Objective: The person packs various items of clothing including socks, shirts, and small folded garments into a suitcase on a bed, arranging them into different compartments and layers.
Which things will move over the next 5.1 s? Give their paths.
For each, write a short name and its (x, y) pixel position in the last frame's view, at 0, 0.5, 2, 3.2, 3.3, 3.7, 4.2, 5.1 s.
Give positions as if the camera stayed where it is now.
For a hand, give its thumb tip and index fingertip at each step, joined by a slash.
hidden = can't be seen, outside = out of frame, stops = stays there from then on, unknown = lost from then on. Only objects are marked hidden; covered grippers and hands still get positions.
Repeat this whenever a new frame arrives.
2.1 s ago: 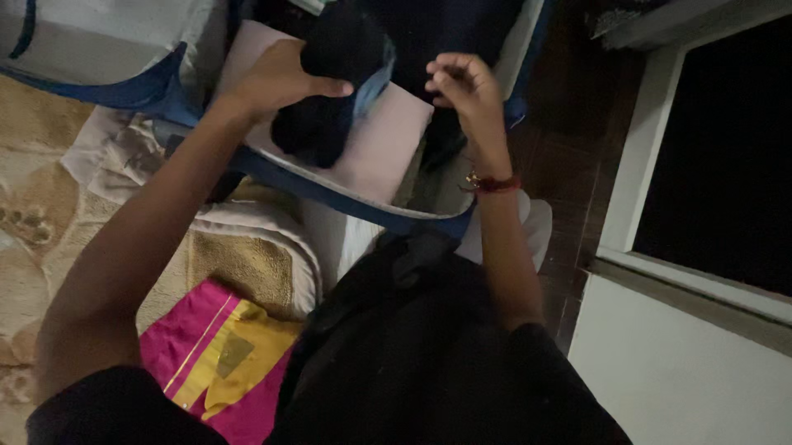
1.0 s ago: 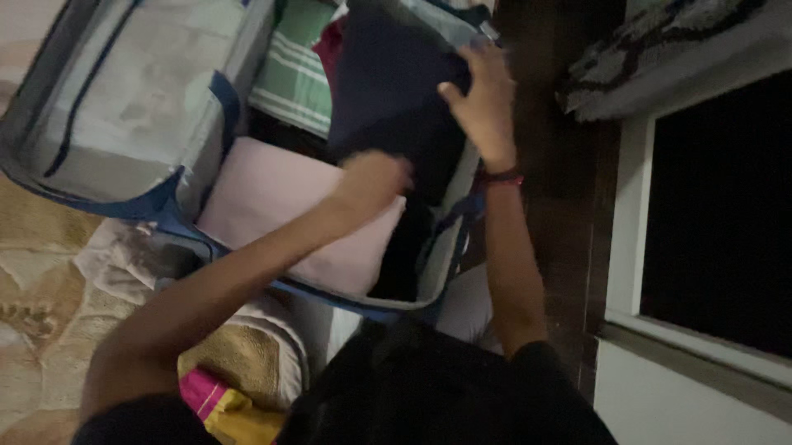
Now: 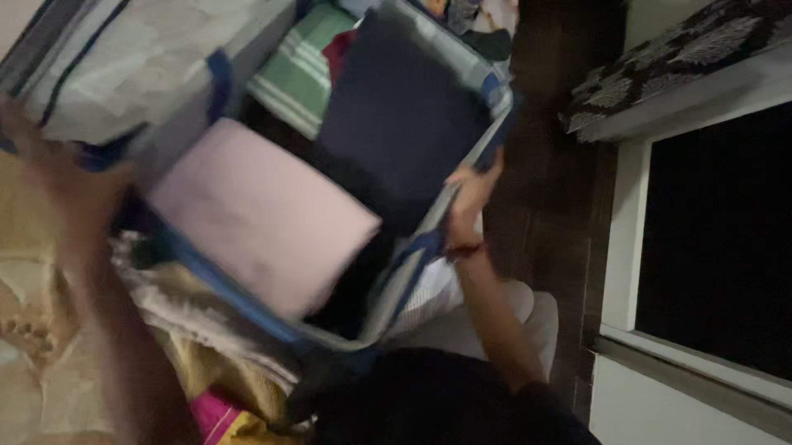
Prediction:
blue suitcase: (291, 155) (261, 148) (306, 189) outside stops
white sports sock with navy stripes: hidden outside (429, 169) outside (409, 407) (504, 430) (461, 221) (429, 226)
dark sock with cream band: hidden hidden (252, 184) (252, 184) hidden hidden hidden (330, 234)
left hand: (138, 167)/(40, 123) (99, 136)/(70, 117) (123, 180)/(84, 145) (351, 392)/(331, 368) (323, 352)/(304, 339) (396, 371)/(362, 345) (356, 197)/(344, 190) (318, 251)/(302, 227)
right hand: (459, 170)/(502, 144) (444, 188)/(482, 167) (407, 122)/(408, 109) (426, 310)/(410, 287) (415, 280)/(409, 260) (486, 222)/(474, 204) (481, 157)/(479, 149) (459, 174)/(463, 159)

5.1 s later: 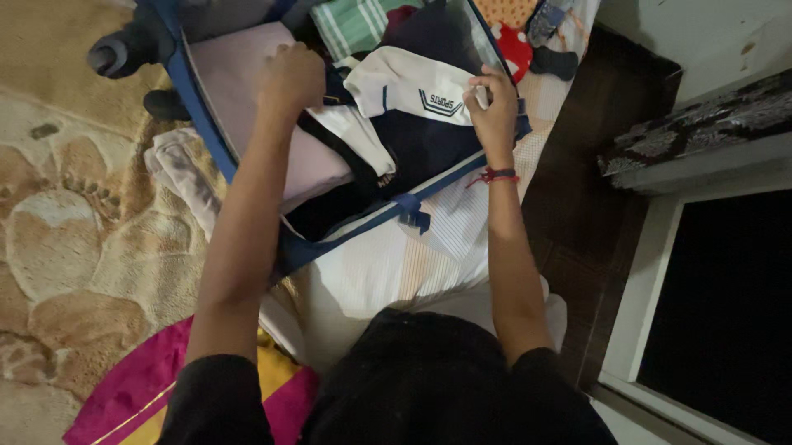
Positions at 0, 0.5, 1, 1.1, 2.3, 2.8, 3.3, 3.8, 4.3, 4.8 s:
white sports sock with navy stripes: (415, 89) outside stops
dark sock with cream band: (332, 87) (345, 43) (420, 74) (425, 77) (578, 6) stops
plain white sock: (359, 138) (359, 138) (359, 138) (359, 138) (369, 25) (476, 36) (617, 14) outside outside (514, 13)
left hand: (314, 101)/(312, 71) (334, 13)/outside (379, 56)/(379, 39) (383, 62)/(383, 46) outside outside outside outside outside outside
right hand: (465, 97)/(474, 84) (358, 84)/(382, 20) (467, 65)/(480, 53) (465, 65)/(477, 57) (380, 97)/(393, 53) (511, 108)/(513, 76) (531, 37)/(529, 31) outside outside (532, 55)/(555, 18)

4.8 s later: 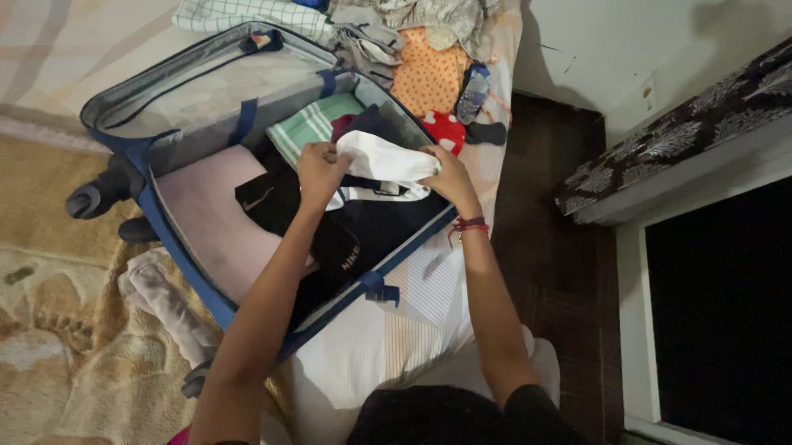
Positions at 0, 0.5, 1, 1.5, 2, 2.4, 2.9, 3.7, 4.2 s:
white sports sock with navy stripes: (371, 195) (371, 195) (371, 195) (371, 195) (371, 195) (371, 195) (371, 195) (371, 195) (439, 168)
plain white sock: (386, 161) (395, 153) (378, 136) (375, 160) (384, 166) hidden hidden hidden hidden
black Nike sock: (291, 216) (291, 216) (291, 216) (311, 214) (303, 215) (337, 153) (397, 164) (464, 164) hidden
left hand: (349, 154)/(336, 152) (368, 149)/(359, 147) (340, 141)/(330, 129) (306, 172)/(285, 155) (317, 161)/(302, 144) (295, 115)/(283, 99) (302, 156)/(300, 131) (373, 196)/(375, 154) (392, 183)/(391, 164)
right hand: (418, 181)/(424, 151) (417, 164)/(418, 148) (412, 146)/(423, 125) (416, 158)/(443, 141) (352, 182)/(361, 140) (391, 174)/(390, 161) (389, 171)/(395, 162) (383, 178)/(403, 166) (439, 154)/(428, 141)

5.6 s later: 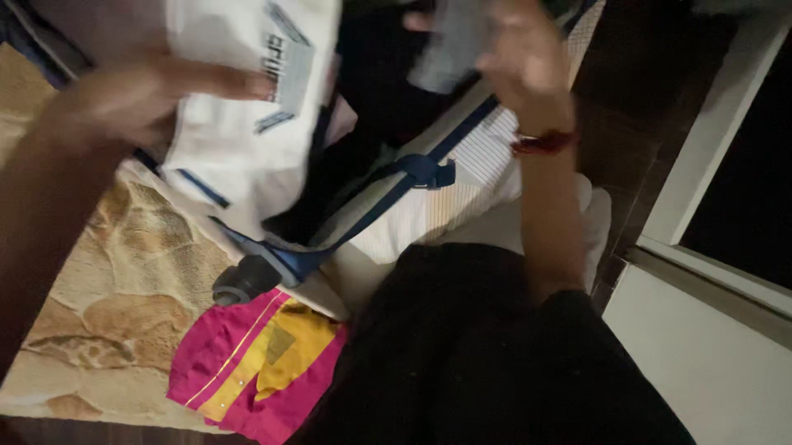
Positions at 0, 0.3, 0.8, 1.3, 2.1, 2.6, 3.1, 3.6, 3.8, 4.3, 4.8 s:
white sports sock with navy stripes: (247, 99) (329, 191) (332, 176) (287, 115) stops
olive grey sock: (455, 43) (493, 73) (417, 100) (354, 139) (333, 127) (341, 62) (326, 108) (347, 41) (369, 9) (366, 75) (366, 75)
dark green-black sock: hidden hidden hidden hidden hidden hidden hidden hidden outside (475, 6) (475, 6)
left hand: (259, 100)/(259, 87) (329, 205)/(330, 182) (322, 222)/(339, 213) (280, 120)/(279, 77) (306, 162)/(304, 154) (350, 142)/(358, 100) (333, 156)/(347, 126) (366, 100)/(374, 75) (391, 67)/(380, 46) outside outside
right hand: (489, 48)/(470, 20) (523, 84)/(547, 45) (473, 128)/(445, 76) (386, 119)/(302, 65) (350, 113)/(333, 84) outside unknown

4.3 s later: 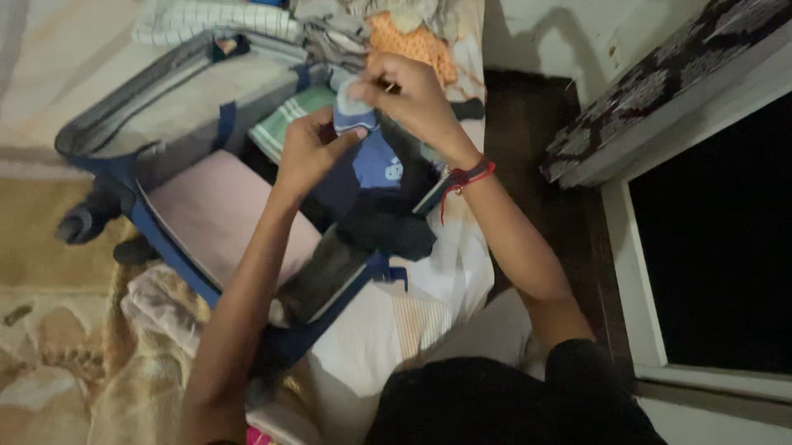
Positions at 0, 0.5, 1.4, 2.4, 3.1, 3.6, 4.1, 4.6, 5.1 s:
blue striped sock: (368, 138) (383, 115) (380, 146) (376, 167) (385, 162) (403, 159) stops
dark green-black sock: (390, 232) (390, 232) (390, 232) (406, 244) (417, 196) (392, 179) (363, 171) (373, 162) (374, 165)
left hand: (362, 134)/(355, 128) (353, 136)/(342, 116) (330, 153)/(331, 138) (382, 268)/(402, 232) (368, 192)/(363, 185) (372, 194)/(358, 189) (331, 177)/(317, 166) (340, 166)/(352, 153) (360, 166)/(368, 157)
right hand: (357, 91)/(368, 87) (426, 79)/(427, 71) (414, 135)/(413, 123) (417, 270)/(414, 242) (428, 192)/(435, 182) (407, 155)/(411, 139) (390, 156)/(402, 147) (400, 149)/(411, 130) (472, 135)/(475, 124)

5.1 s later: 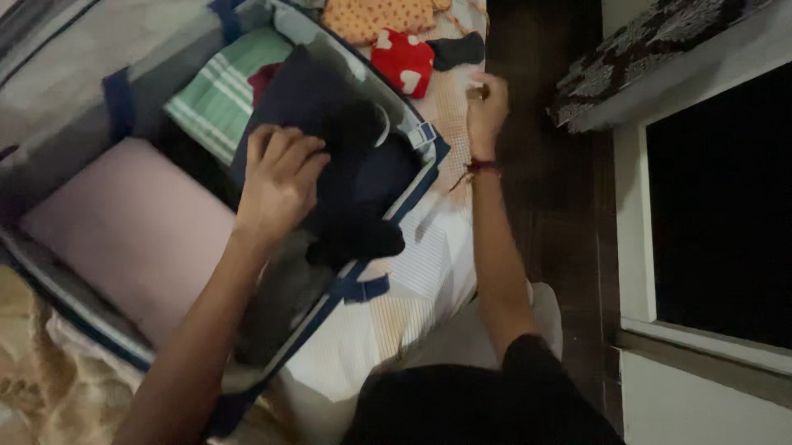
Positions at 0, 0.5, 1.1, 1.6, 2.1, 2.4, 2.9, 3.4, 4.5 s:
dark green-black sock: (340, 130) (318, 132) (318, 132) (318, 132) hidden hidden hidden hidden hidden
black sock: (359, 242) (359, 242) (359, 242) (359, 242) (359, 242) (359, 242) (345, 213) (357, 155) (315, 133)
dark grey ankle sock: (455, 51) (455, 51) (522, 150) (364, 261) (317, 155) (304, 169) (283, 168) (283, 168) hidden
left hand: (312, 167)/(322, 156) (302, 143)/(315, 130) (332, 179)/(328, 134) (360, 240)/(345, 185) (274, 161)/(261, 144) (275, 167)/(261, 145) (353, 211)/(354, 207) (303, 178)/(296, 144) (288, 166)/(271, 139)
right hand: (467, 89)/(472, 75) (441, 86)/(443, 69) (521, 130)/(537, 107) (376, 216)/(385, 190) (366, 146)/(373, 134) (349, 229)/(360, 193) (376, 214)/(365, 202) (391, 169)/(398, 152) (343, 134)/(360, 118)

